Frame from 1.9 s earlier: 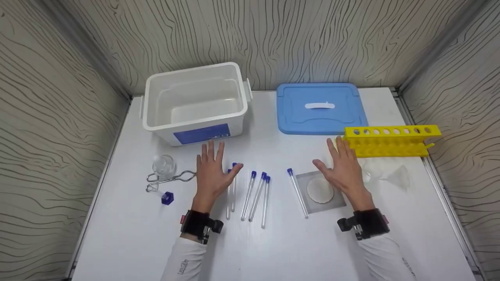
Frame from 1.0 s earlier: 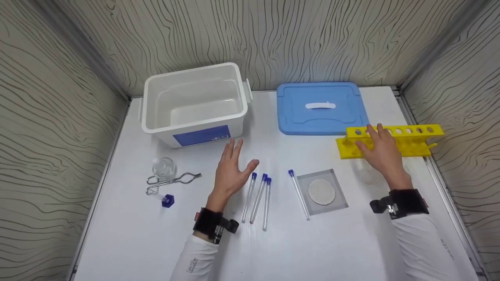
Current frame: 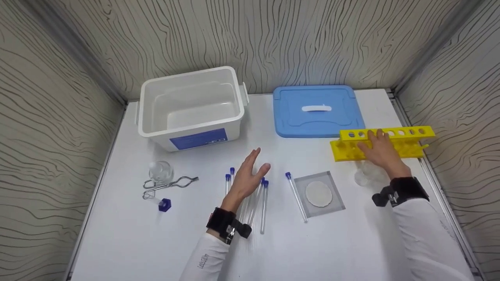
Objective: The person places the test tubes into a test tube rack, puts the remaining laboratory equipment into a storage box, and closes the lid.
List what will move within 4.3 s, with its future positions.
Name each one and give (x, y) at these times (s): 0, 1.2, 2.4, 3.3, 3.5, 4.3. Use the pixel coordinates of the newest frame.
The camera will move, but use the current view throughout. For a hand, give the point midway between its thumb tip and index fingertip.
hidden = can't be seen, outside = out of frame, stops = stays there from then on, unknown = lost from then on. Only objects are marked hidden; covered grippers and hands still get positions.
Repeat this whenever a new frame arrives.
yellow test tube rack: (384, 144) (348, 143) (328, 148) (322, 148) (315, 147) (293, 148)
right hand: (369, 143) (334, 146) (331, 145) (354, 148) (347, 148) (325, 150)

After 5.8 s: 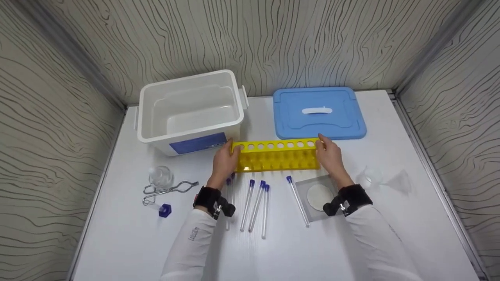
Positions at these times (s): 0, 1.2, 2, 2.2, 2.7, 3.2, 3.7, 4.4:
yellow test tube rack: (276, 155) (266, 158) (269, 161) stops
left hand: (242, 149) (231, 152) (235, 155) (237, 155) (236, 155) (232, 169) (233, 185) (235, 194)
right hand: (324, 144) (312, 147) stops

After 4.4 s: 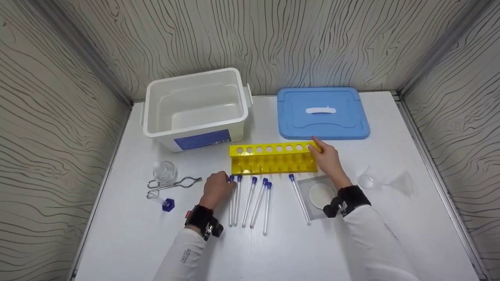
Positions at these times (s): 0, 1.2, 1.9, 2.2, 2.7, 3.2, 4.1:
clear test tube with blue cap: (231, 201) (221, 185) (222, 153) (227, 141) (233, 139) (237, 143) (240, 152)
left hand: (237, 190) (230, 171) (229, 145) (235, 135) (241, 133) (243, 137) (245, 147)

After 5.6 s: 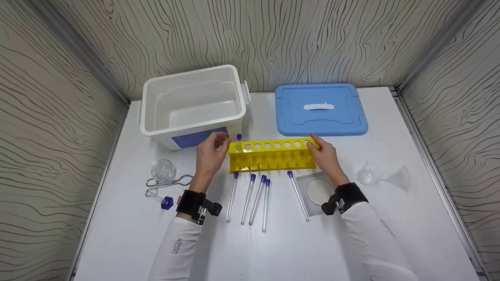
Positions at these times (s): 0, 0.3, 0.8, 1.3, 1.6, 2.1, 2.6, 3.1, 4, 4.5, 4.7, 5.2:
clear test tube with blue cap: (232, 197) (232, 197) (232, 197) (232, 197) (232, 197) (232, 198) (231, 198) (230, 197) (231, 188) (233, 183) (234, 178) (240, 164)
left hand: (235, 145) (230, 151) (234, 166) (241, 179) (243, 183) (243, 186) (242, 186) (242, 186) (246, 181) (248, 175) (248, 171) (254, 157)

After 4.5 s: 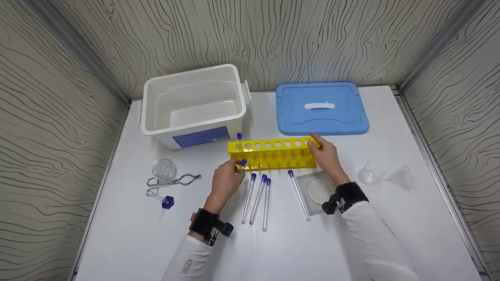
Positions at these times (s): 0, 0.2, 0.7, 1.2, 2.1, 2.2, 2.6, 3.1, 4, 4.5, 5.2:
clear test tube with blue cap: (234, 182) (234, 178) (240, 164) (244, 149) (248, 143) (248, 144) (250, 147) stops
left hand: (249, 174) (248, 170) (254, 156) (254, 143) (256, 139) (256, 139) (258, 142) (255, 145) (251, 149) (236, 153) (233, 166)

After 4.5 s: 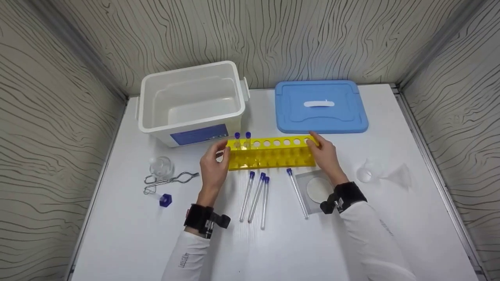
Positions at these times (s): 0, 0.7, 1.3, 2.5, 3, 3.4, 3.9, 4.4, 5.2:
left hand: (235, 151) (232, 164) (235, 163) stops

